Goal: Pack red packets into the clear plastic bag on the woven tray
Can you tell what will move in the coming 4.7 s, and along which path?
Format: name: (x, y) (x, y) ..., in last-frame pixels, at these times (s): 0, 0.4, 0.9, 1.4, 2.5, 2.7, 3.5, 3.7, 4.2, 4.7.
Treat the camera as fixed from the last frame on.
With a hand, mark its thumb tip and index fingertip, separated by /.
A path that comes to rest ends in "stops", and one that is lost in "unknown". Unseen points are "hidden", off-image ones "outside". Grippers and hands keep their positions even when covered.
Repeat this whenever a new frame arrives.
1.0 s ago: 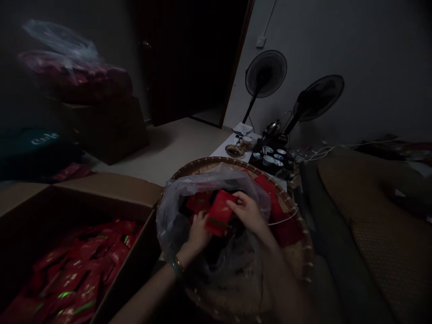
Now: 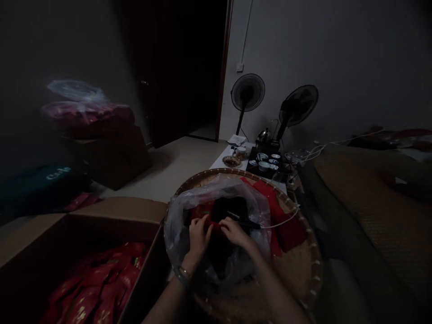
left hand: (210, 225)/(209, 216) (205, 222)/(205, 222) (212, 227)/(211, 224) (206, 225)/(208, 218) (214, 228)/(215, 227) (213, 228)/(215, 227) (214, 230)/(216, 228) (213, 230)/(216, 227) (214, 229)/(216, 226) (212, 225)/(212, 217)
right hand: (222, 227)/(218, 228) (224, 218)/(223, 210) (223, 221)/(220, 213) (224, 225)/(225, 210) (222, 226)/(219, 216) (222, 225)/(219, 216) (222, 223)/(222, 223) (223, 224)/(222, 225) (222, 227)/(220, 226) (222, 230)/(218, 230)

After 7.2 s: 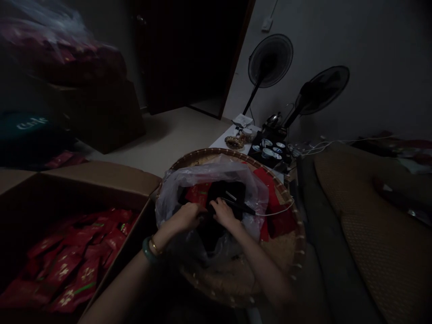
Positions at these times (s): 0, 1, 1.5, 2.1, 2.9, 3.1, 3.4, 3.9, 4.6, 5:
red foil packet with gold print: (203, 212) (206, 213) (210, 211) (214, 212) (218, 213) (218, 213) (219, 216) (215, 214) (204, 209) (206, 212)
left hand: (196, 219)/(206, 218) (200, 216)/(211, 211) (209, 217)/(212, 217) (213, 217)/(219, 213) (216, 215)/(217, 216) (217, 219)/(221, 205) (214, 227)/(216, 223) (216, 213)/(220, 209) (203, 211)/(208, 210) (204, 214)/(211, 208)
right hand: (217, 215)/(210, 205) (227, 212)/(223, 205) (224, 210)/(219, 201) (224, 216)/(215, 210) (223, 218)/(221, 221) (225, 214)/(222, 215) (226, 215)/(220, 215) (217, 220)/(213, 221) (226, 216)/(219, 209) (223, 224)/(215, 214)

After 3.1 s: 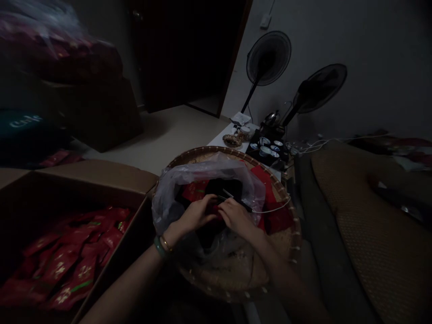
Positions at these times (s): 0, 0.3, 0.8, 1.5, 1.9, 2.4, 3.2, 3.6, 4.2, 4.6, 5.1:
red foil packet with gold print: (215, 211) (215, 213) (212, 211) (201, 206) (203, 210) (202, 211) (203, 212) (204, 213) (209, 218) (207, 221) (212, 216)
left hand: (214, 216)/(218, 202) (211, 224)/(213, 220) (212, 210)/(216, 206) (200, 209)/(205, 208) (201, 212)/(208, 206) (198, 214)/(210, 210) (201, 216)/(209, 209) (202, 214)/(210, 212) (213, 226)/(210, 223) (212, 210)/(209, 216) (218, 217)/(216, 213)
right hand: (221, 212)/(218, 212) (222, 212)/(217, 212) (214, 218)/(210, 218) (223, 213)/(216, 207) (220, 222)/(212, 212) (223, 214)/(220, 211) (223, 211)/(217, 210) (210, 220)/(207, 213) (216, 209)/(215, 210) (213, 211)/(214, 206) (216, 210)/(218, 208)

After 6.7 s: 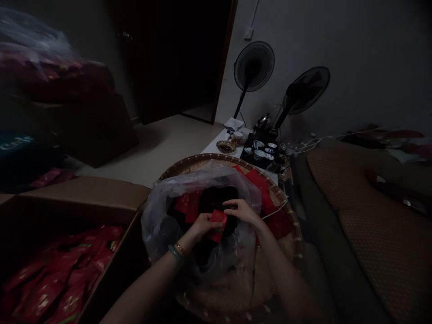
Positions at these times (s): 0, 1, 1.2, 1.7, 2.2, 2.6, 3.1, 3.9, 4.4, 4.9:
red foil packet with gold print: (217, 226) (217, 226) (216, 226) (214, 223) (212, 224) (210, 227) (181, 216) hidden hidden hidden
red foil packet with gold print: hidden hidden hidden hidden hidden hidden hidden (194, 207) (206, 215) (206, 217)
black handheld heat sealer with white cord: (232, 208) (230, 209) (230, 209) (234, 204) (234, 218) stops
left hand: (224, 224)/(223, 221) (219, 214)/(220, 220) (218, 214)/(219, 217) (214, 213)/(213, 218) (213, 213)/(213, 213) (210, 212)/(211, 216) (200, 213)/(205, 214) (189, 216)/(187, 203) (199, 215)/(200, 212) (201, 216)/(200, 214)
right hand: (224, 212)/(221, 205) (224, 212)/(222, 206) (224, 212)/(221, 206) (229, 207)/(226, 200) (217, 210)/(217, 212) (213, 218)/(212, 214) (199, 210)/(197, 197) (200, 212)/(199, 211) (214, 209)/(216, 197) (215, 210)/(213, 203)

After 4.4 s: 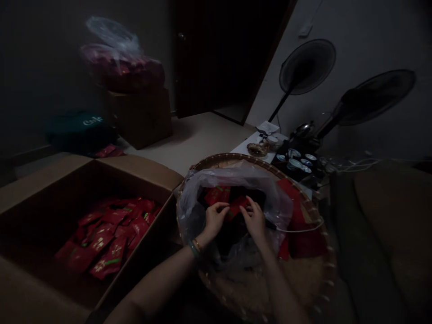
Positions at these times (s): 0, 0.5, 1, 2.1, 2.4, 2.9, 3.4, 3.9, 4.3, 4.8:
red foil packet with gold print: (234, 210) (234, 211) (236, 209) (233, 214) (233, 223) (226, 221) (220, 219) (219, 220) (221, 219) (224, 220)
left hand: (228, 208)/(229, 206) (230, 209)/(229, 207) (229, 206)/(227, 205) (223, 208)/(226, 198) (232, 227)/(241, 213) (223, 225)/(232, 217) (218, 223)/(224, 213) (217, 224)/(225, 214) (220, 224)/(227, 214) (222, 225)/(228, 214)
right hand: (243, 206)/(247, 196) (245, 207)/(243, 200) (244, 209)/(243, 209) (238, 211)/(232, 214) (232, 217)/(228, 219) (237, 242)/(230, 221) (226, 245)/(220, 225) (229, 242)/(222, 229) (236, 228)/(234, 221) (247, 218)/(241, 216)

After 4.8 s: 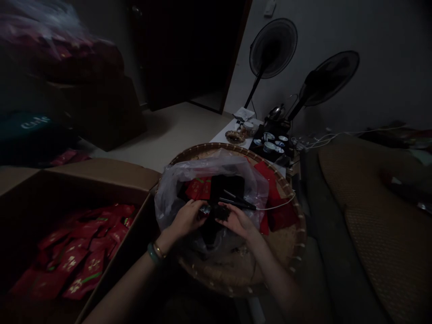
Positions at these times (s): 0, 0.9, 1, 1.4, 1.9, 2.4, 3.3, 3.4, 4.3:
left hand: (203, 217)/(208, 206) (205, 218)/(210, 206) (205, 218)/(209, 206) (204, 220)/(209, 206) (204, 221)/(210, 207) (205, 221)/(211, 207) (211, 218)/(214, 200) (211, 213)/(216, 209) (195, 212)/(202, 204)
right hand: (227, 205)/(221, 205) (223, 198)/(216, 199) (222, 199)/(216, 199) (220, 203)/(214, 196) (211, 220)/(205, 218) (207, 220)/(206, 214) (214, 215)/(214, 220) (211, 217)/(209, 220) (222, 221)/(217, 218)

